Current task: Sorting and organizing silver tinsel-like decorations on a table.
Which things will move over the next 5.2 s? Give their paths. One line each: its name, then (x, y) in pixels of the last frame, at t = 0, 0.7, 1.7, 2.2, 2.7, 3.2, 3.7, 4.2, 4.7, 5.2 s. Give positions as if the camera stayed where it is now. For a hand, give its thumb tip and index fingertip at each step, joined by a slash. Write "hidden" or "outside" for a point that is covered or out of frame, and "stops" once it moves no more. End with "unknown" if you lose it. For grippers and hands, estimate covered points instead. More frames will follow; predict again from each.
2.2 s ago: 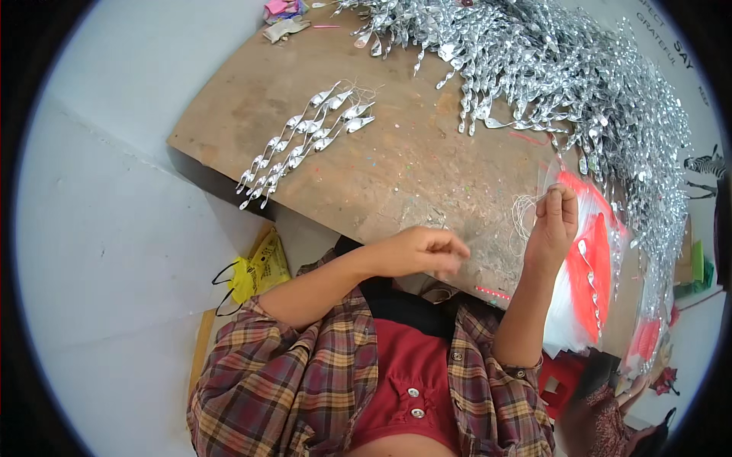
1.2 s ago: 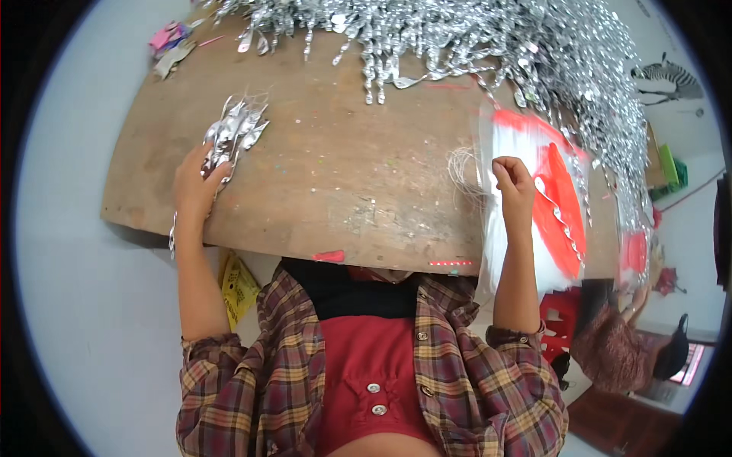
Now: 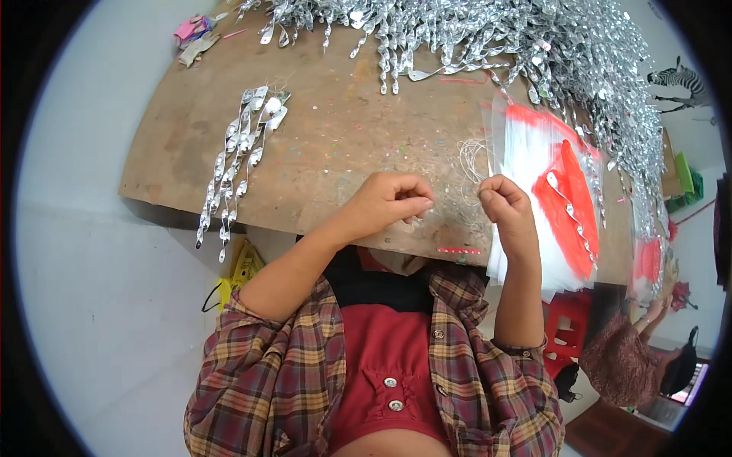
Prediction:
silver spiral strip: (451, 69) (451, 69) (451, 69) (451, 69) (451, 69) (453, 53) (402, 123) (436, 166) (443, 182) (408, 213)
thin white string: hidden hidden (428, 192) (433, 179) (443, 177) (456, 174) (470, 171) (439, 175) (431, 170) (417, 176)
left hand: (427, 207)/(432, 203) (427, 186)/(431, 181) (407, 198)/(420, 208) (430, 182)/(429, 190) (476, 63)/(469, 61) (452, 23)/(447, 23) (395, 117)/(398, 107) (403, 181)/(417, 161) (406, 196)/(419, 174) (396, 174)/(405, 177)
right hand: (484, 194)/(482, 195) (483, 201)/(484, 200) (447, 178)/(446, 176) (438, 188)/(440, 163) (487, 157)/(486, 156) (487, 160)/(486, 159) (480, 179)/(477, 173) (451, 185)/(452, 183) (440, 174)/(441, 167) (433, 183)/(430, 174)

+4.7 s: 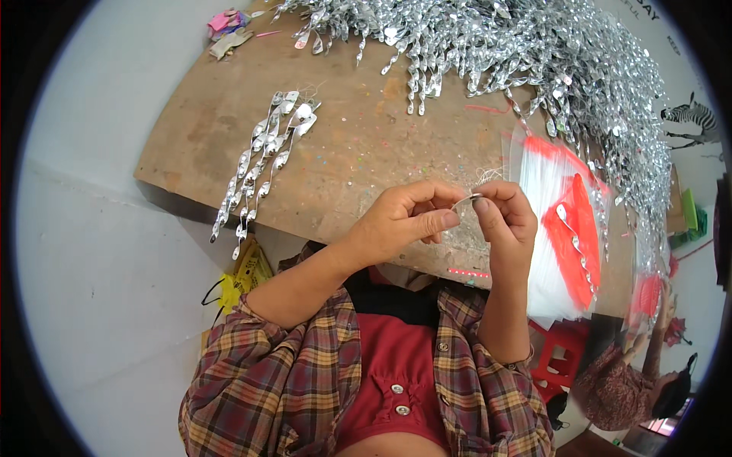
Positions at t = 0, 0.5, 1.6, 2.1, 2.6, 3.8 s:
silver spiral strip: (460, 205) (424, 230) (421, 196) (401, 218) hidden hidden
thin white string: (472, 197) (460, 201) (482, 196) (452, 199) (450, 197) (413, 190)
left hand: (451, 216)/(460, 198) (446, 197)/(451, 200) (439, 214)/(430, 205) (402, 230)/(397, 220) (434, 204)/(437, 203) (399, 190)/(407, 188)
right hand: (479, 201)/(481, 195) (472, 208)/(470, 200) (532, 188)/(525, 181) (501, 176)/(494, 172) (477, 186)/(473, 183) (421, 194)/(421, 191)

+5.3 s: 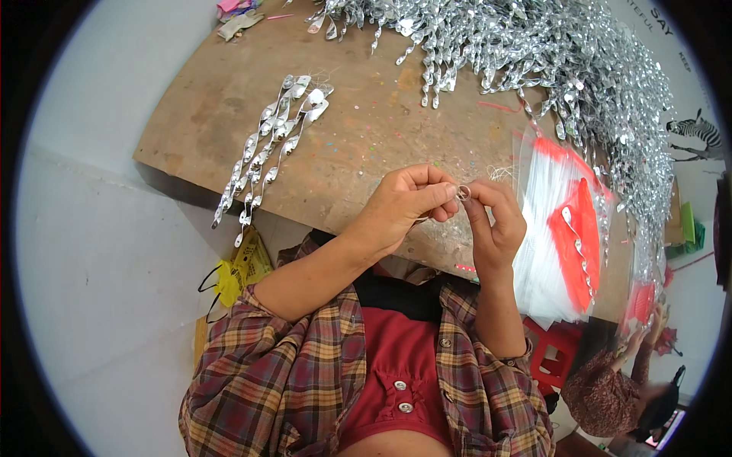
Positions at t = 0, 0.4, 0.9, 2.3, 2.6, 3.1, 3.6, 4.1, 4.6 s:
silver spiral strip: (420, 221) hidden hidden (247, 135) (252, 103) hidden hidden hidden hidden
silver spiral strip: (437, 79) (437, 79) (437, 79) (437, 79) (439, 71) (444, 92) (405, 176) (403, 180) (450, 189)
thin white string: (462, 192) (470, 201) (476, 205) (292, 72) (314, 41) hidden hidden hidden hidden
thin white string: hidden hidden hidden hidden hidden hidden hidden (516, 187) (491, 194)
left hand: (451, 187)/(453, 190) (462, 204)/(464, 203) (462, 209)/(464, 208) (248, 133)/(242, 115) (306, 129)/(311, 106) (395, 139)/(400, 124) (469, 107)/(472, 107) (473, 154)/(476, 147) (488, 192)/(490, 184)
right hand: (469, 197)/(471, 190) (481, 205)/(483, 204) (472, 225)/(472, 198) (473, 152)/(471, 146) (431, 85)/(434, 79) (461, 127)/(463, 113) (512, 237)/(510, 232) (519, 198)/(521, 199) (499, 196)/(497, 197)

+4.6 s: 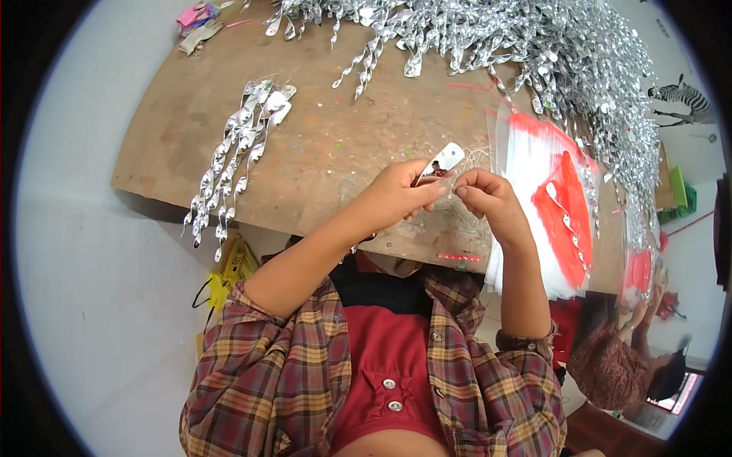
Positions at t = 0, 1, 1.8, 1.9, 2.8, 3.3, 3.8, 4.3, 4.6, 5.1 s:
silver spiral strip: (421, 181) (382, 201) (400, 186) (402, 186) (422, 189) (422, 189) (418, 194) (404, 223) (401, 224) (394, 239)
thin white string: (452, 189) (477, 181) (455, 199) (456, 200) (465, 183) (471, 188) (459, 186) (447, 187) (444, 186) (454, 182)
left hand: (445, 190)/(449, 179) (429, 165)/(422, 169) (433, 200)/(431, 204) (435, 198)/(433, 202) (429, 202)/(437, 169) (429, 207)/(436, 174) (427, 216)/(431, 180) (422, 185)/(432, 179) (421, 181)/(424, 188) (439, 200)/(444, 194)
right hand: (462, 191)/(460, 191) (505, 184)/(503, 183) (476, 206)/(475, 200) (476, 207)/(474, 200) (475, 186)/(477, 184) (480, 178)/(481, 176) (469, 191)/(469, 189) (459, 189)/(459, 184) (456, 187)/(455, 180) (474, 169)/(467, 167)

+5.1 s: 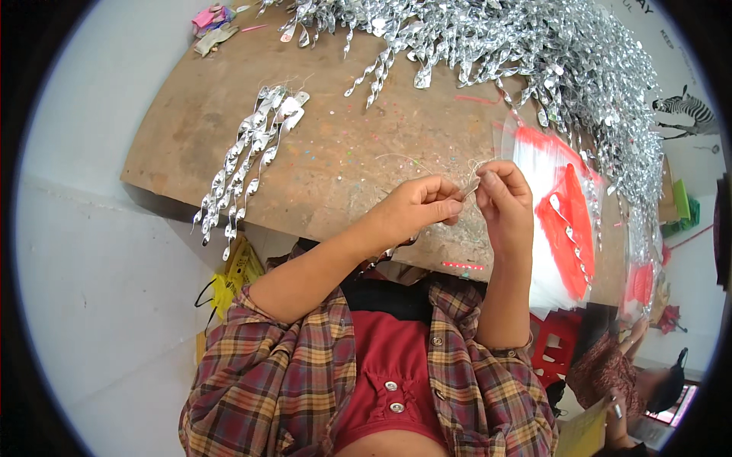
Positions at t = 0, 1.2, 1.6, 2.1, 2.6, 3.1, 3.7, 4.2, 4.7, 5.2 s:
silver spiral strip: (409, 239) (407, 244) (402, 238) (351, 248) (300, 258) hidden hidden hidden hidden hidden
thin white string: (470, 185) (446, 202) (440, 201) (437, 197) (434, 200) (429, 196) (427, 198) (422, 198) (424, 201) (418, 203)
left hand: (457, 201)/(460, 197) (440, 210)/(443, 208) (428, 208)/(429, 210) (424, 204)/(423, 204) (425, 204)/(424, 200) (421, 197)/(426, 199) (418, 201)/(421, 204) stops
right hand: (488, 174)/(482, 172) (459, 196)/(455, 195) (465, 189)/(465, 178) (453, 199)/(453, 188) (444, 206)/(443, 197) (439, 197)/(437, 194) (436, 205)/(433, 202) (434, 204)/(434, 197) (435, 195)/(432, 193) (428, 199)/(430, 196)

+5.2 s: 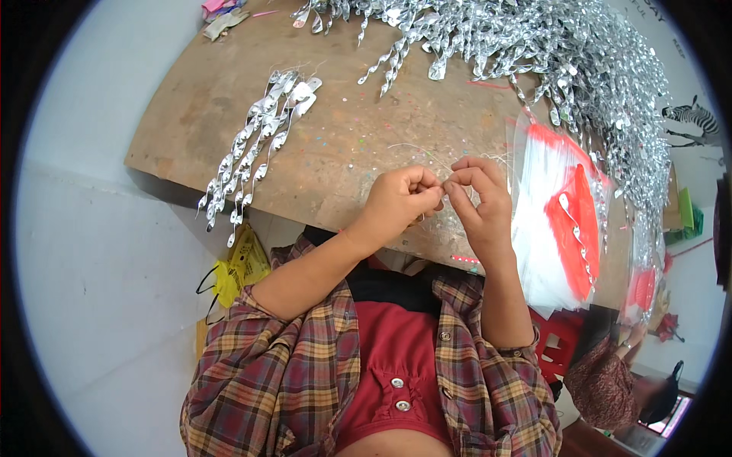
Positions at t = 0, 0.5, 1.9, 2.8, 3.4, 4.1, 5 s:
silver spiral strip: hidden hidden (423, 220) hidden hidden (250, 149) (238, 134)
thin white string: (443, 189) (453, 181) (467, 188) (471, 187) (467, 173) hidden hidden
left hand: (441, 192)/(440, 194) (447, 189)/(444, 192) (458, 183)/(458, 187) (461, 188)/(460, 189) (457, 183)/(463, 177) (263, 156)/(263, 139) (325, 141)/(328, 118)
right hand: (453, 185)/(455, 182) (467, 181)/(465, 182) (470, 191)/(471, 184) (485, 186)/(483, 177) (476, 164)/(479, 163) (493, 188)/(490, 179) (401, 138)/(402, 136)

